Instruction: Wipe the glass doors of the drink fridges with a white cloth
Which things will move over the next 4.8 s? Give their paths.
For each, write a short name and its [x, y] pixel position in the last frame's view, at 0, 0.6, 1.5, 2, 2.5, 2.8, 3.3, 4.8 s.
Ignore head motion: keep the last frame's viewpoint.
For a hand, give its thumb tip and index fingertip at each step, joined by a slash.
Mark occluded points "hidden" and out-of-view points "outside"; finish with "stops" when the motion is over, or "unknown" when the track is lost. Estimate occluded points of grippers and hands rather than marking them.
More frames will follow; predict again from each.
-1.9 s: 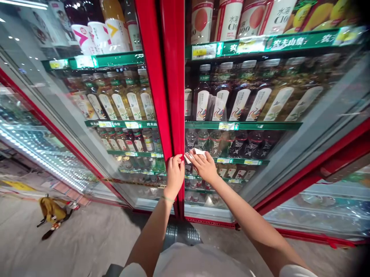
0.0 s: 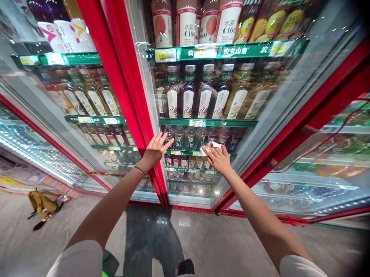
white cloth: [210, 148] [226, 139] [238, 141] [239, 142] [254, 146] [263, 146] [237, 142] [196, 136]
left hand: [165, 151]/[173, 140] [166, 150]/[172, 140] [165, 150]/[173, 140] [165, 151]/[173, 140] [166, 150]/[173, 140] [166, 149]/[173, 140] [167, 150]/[174, 140] [148, 146]/[152, 146]
right hand: [207, 155]/[203, 145] [212, 146]/[217, 135] [226, 147]/[231, 136] [224, 146]/[232, 136] [242, 147]/[258, 140] [246, 149]/[257, 139] [222, 144]/[236, 136] [185, 141]/[190, 130]

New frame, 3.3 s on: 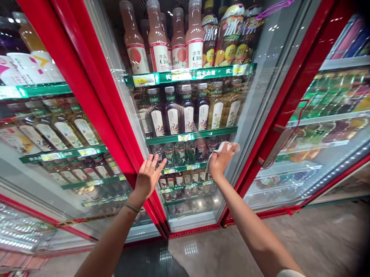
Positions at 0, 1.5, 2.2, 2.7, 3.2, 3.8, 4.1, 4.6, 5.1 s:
white cloth: [227, 148] [188, 151] [211, 149] [211, 150] [239, 145] [216, 145] [187, 161] [154, 162] [159, 172]
left hand: [160, 172]/[167, 159] [139, 173]/[143, 172] [175, 165]/[173, 153] [174, 164]/[169, 151] [178, 159]/[167, 152] [171, 164]/[168, 153] [151, 174]/[154, 162] [145, 184]/[144, 173] [143, 187]/[144, 175]
right hand: [213, 153]/[224, 143] [178, 158]/[181, 146] [209, 158]/[203, 150] [206, 155]/[205, 146] [228, 153]/[226, 144] [207, 156]/[207, 146] [185, 171]/[179, 163] [158, 171]/[147, 164] [165, 178]/[153, 174]

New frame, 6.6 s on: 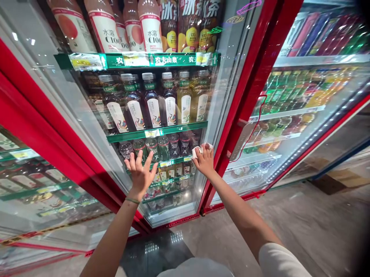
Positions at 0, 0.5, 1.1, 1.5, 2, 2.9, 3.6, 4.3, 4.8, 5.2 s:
white cloth: [202, 150] [214, 140] [158, 147] [125, 149] [121, 164] [169, 163] [210, 155] [198, 166] [198, 163] [209, 163]
left hand: [156, 164]/[153, 153] [156, 164]/[153, 155] [137, 176]/[135, 163] [119, 186]/[116, 174] [106, 195]/[109, 184] [136, 173]/[137, 165] [148, 172]/[141, 165] [151, 173]/[145, 169] [151, 179]/[148, 174] [151, 178]/[144, 170]
right hand: [193, 155]/[194, 145] [202, 147]/[210, 135] [158, 155]/[154, 143] [130, 162]/[117, 152] [124, 174]/[109, 166] [168, 170]/[162, 162] [202, 161]/[205, 152] [196, 167]/[194, 164] [196, 166]/[195, 161] [200, 166]/[200, 159]

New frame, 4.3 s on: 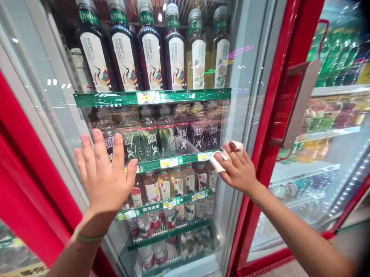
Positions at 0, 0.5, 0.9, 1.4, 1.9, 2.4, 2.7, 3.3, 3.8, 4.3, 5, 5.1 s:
white cloth: [226, 156] [228, 144] [251, 140] [216, 142] [152, 161] [105, 147] [73, 164] [97, 195] [127, 217] [180, 184] [226, 180] [222, 185]
left hand: [137, 160]/[120, 134] [133, 168]/[124, 145] [135, 166]/[118, 141] [130, 169]/[118, 146] [114, 179]/[105, 156] [108, 215]/[110, 202] [109, 228]/[116, 219] [84, 272]/[91, 262] [93, 275]/[100, 265] [133, 253]/[140, 247] [177, 217]/[186, 208] [178, 215]/[188, 207]
right hand: [220, 162]/[219, 148] [223, 155]/[222, 137] [230, 153]/[230, 135] [208, 156]/[212, 136] [151, 174]/[133, 160] [108, 173]/[86, 156] [86, 187]/[51, 177] [103, 220]/[80, 212] [135, 222]/[113, 220] [174, 202]/[167, 191] [222, 187]/[223, 175] [218, 193]/[214, 182]

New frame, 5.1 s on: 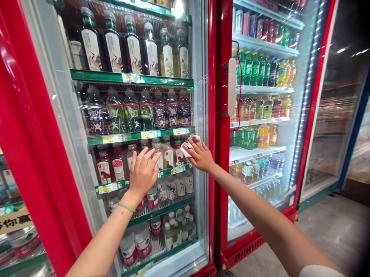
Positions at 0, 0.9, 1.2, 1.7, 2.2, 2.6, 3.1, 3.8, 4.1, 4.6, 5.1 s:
white cloth: [190, 145] [194, 142] [186, 135] [148, 143] [106, 143] [88, 177] [112, 174] [122, 188] [135, 186] [164, 173] [187, 162]
left hand: [154, 165]/[161, 154] [154, 167]/[161, 156] [152, 169]/[159, 159] [99, 169]/[101, 155] [75, 180]/[82, 174] [53, 176]/[58, 159] [70, 181]/[79, 166] [92, 197]/[86, 181] [93, 198]/[94, 182] [94, 197]/[94, 182] [144, 189]/[145, 174]
right hand: [188, 154]/[183, 143] [190, 151]/[191, 137] [180, 147]/[179, 133] [150, 154]/[138, 143] [109, 157]/[91, 144] [93, 189]/[74, 181] [114, 191]/[100, 181] [127, 198]/[114, 188] [140, 195]/[128, 186] [158, 186]/[154, 173] [179, 171]/[180, 158]

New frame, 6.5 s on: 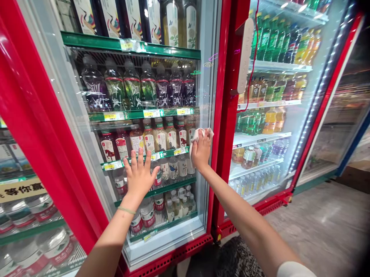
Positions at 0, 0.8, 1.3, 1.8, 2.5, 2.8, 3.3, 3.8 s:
white cloth: [202, 135] [157, 157] [159, 170] [160, 162] [161, 161] [142, 164] [131, 153] [112, 158]
left hand: [157, 167]/[149, 151] [139, 184]/[137, 169] [136, 191]/[134, 176] [141, 183]/[142, 172] [146, 166]/[148, 165] [128, 171]/[136, 160] [123, 153]/[129, 146] [109, 166]/[113, 157]
right hand: [194, 144]/[199, 131] [158, 167]/[149, 158] [159, 176]/[147, 173] [162, 171]/[154, 166] [175, 164]/[171, 159] [151, 167]/[148, 166] [168, 168]/[160, 160] [166, 166]/[162, 157]

